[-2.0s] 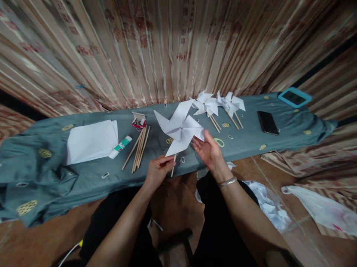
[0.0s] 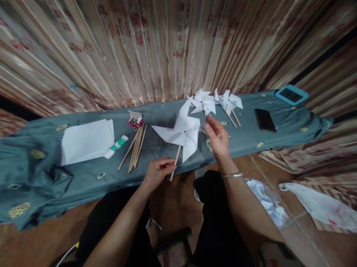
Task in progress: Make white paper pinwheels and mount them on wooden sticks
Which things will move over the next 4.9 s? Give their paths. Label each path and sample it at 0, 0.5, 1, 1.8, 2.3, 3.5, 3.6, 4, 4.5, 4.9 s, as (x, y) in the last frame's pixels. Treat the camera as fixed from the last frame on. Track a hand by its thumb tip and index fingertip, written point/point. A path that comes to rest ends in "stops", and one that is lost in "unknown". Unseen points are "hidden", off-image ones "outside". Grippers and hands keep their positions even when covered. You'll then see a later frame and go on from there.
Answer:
white paper pinwheel on a stick: (184, 132) (180, 129) (176, 127) (175, 125) (166, 120) (223, 92) (222, 95) (218, 100) (221, 99) (205, 99)
left hand: (179, 167)/(177, 162) (176, 165)/(175, 160) (174, 162)/(172, 157) (174, 160)/(173, 156) (174, 155)/(172, 150) (177, 154)/(175, 150) (177, 155)/(176, 151) (179, 158)/(178, 153) stops
right hand: (204, 124)/(205, 119) (199, 129)/(202, 124) (192, 136)/(194, 131) (181, 143)/(183, 139) (171, 151)/(171, 149) (222, 118)/(223, 123) (225, 119)/(226, 123) (222, 122)/(223, 123) (225, 119)/(226, 121) (215, 120)/(216, 121)

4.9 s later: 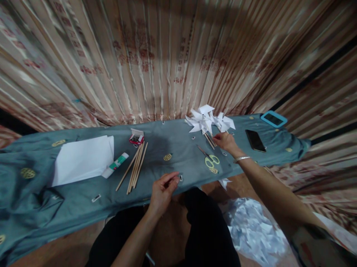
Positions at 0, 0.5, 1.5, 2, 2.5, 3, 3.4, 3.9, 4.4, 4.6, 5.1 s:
square white paper sheet: (82, 161) (82, 161) (82, 161) (82, 161) (82, 161) (85, 163) (86, 162) (87, 164) (120, 133) (159, 122) (170, 168)
left hand: (181, 179)/(180, 174) (179, 179)/(179, 173) (176, 181)/(176, 175) (163, 189)/(167, 184) (154, 185)/(162, 190) unknown
right hand: (213, 139)/(214, 140) (208, 140)/(208, 141) (208, 142)/(210, 143) (164, 157)/(165, 158) unknown

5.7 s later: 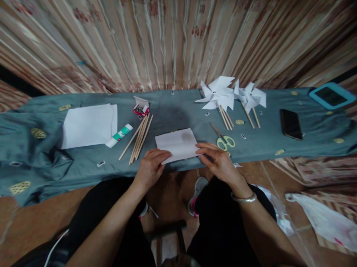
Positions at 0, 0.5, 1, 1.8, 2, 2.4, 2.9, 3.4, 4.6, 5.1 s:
square white paper sheet: (177, 145) (176, 146) (170, 142) (166, 142) (166, 142) (166, 142) (170, 143) (168, 145) (173, 148) (174, 149)
left hand: (164, 160)/(173, 154) (166, 159)/(171, 157) (161, 151)/(160, 136) (173, 166)/(172, 149) (173, 167)/(172, 149) (173, 167)/(173, 150) (165, 173)/(165, 155) (156, 182)/(155, 164) (160, 177)/(156, 160) (160, 176)/(157, 159)
right hand: (200, 155)/(195, 155) (187, 162)/(183, 158) (181, 139)/(179, 138) (179, 137)/(177, 136) (179, 138)/(177, 136) (176, 142)/(176, 135) (191, 145)/(193, 133) (196, 141)/(193, 136) (190, 152)/(187, 145) (191, 154)/(189, 143)

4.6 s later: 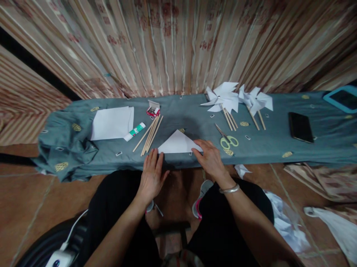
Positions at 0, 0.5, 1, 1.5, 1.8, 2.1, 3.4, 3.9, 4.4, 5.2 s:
square white paper sheet: (178, 144) (180, 145) (185, 136) (186, 139) (175, 147) (175, 146) (181, 144) (179, 144) stops
left hand: (166, 169)/(163, 152) (166, 168)/(164, 151) (192, 142)/(203, 132) (181, 147)/(186, 147) (168, 161)/(173, 160) (166, 161)/(173, 159) (169, 153)/(172, 152) (166, 150)/(166, 142) (167, 153)/(167, 145) (185, 162)/(185, 147)
right hand: (193, 148)/(192, 142) (195, 149)/(193, 140) (204, 146)/(198, 136) (205, 148)/(193, 142) (193, 156)/(185, 150) (187, 157)/(180, 155) (194, 147)/(192, 147) (193, 144)/(195, 146) stops

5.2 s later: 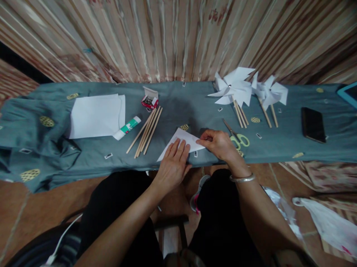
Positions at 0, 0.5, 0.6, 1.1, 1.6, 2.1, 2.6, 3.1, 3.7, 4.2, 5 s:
square white paper sheet: (181, 142) (181, 142) (181, 141) (184, 143) (180, 146) (181, 145) (182, 145) (181, 145) (183, 165) (190, 109) (164, 101)
green-handled scissors: (236, 137) (236, 137) (236, 137) (236, 137) (236, 137) (236, 137) (236, 137) (236, 137) (236, 137) (231, 136) (206, 144)
left hand: (188, 164)/(190, 147) (189, 166)/(190, 148) (188, 167)/(190, 148) (175, 171)/(179, 152) (165, 177)/(167, 157) (157, 179)/(159, 160) (157, 182)/(156, 170) (162, 168)/(169, 170) (167, 170)/(166, 165) (168, 119)/(161, 115) (150, 105)/(144, 103)
right hand: (197, 141)/(200, 142) (198, 140)/(200, 141) (198, 141)/(199, 138) (203, 145)/(204, 132) (191, 156)/(186, 142) (194, 164)/(206, 144) (197, 152)/(205, 133) (204, 151)/(201, 146) (215, 166)/(209, 162) (232, 143)/(233, 137) (212, 150)/(202, 142)

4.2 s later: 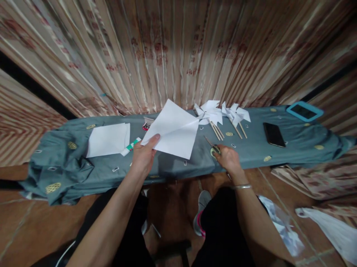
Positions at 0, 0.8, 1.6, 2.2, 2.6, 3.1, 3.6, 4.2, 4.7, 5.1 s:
square white paper sheet: (173, 129) (159, 126) (166, 138) (164, 127) (169, 129) (168, 130) (168, 129) (172, 133) (172, 133) (175, 136)
green-handled scissors: (213, 148) (189, 151) (180, 162) (185, 159) stops
left hand: (161, 136)/(156, 134) (150, 129)/(146, 128) (158, 134)/(155, 134) (153, 132)/(149, 130) (158, 134)/(155, 132) (158, 134)/(154, 132) (157, 135)/(154, 132) (160, 136)/(157, 133) (161, 136)/(157, 133) (164, 138)/(161, 135)
right hand: (215, 153)/(215, 148) (191, 154)/(187, 151) (181, 160)/(178, 165) (187, 164)/(177, 161) (186, 164)/(177, 162) (184, 166)/(176, 162) (182, 166)/(176, 163) (183, 164)/(176, 163) stops

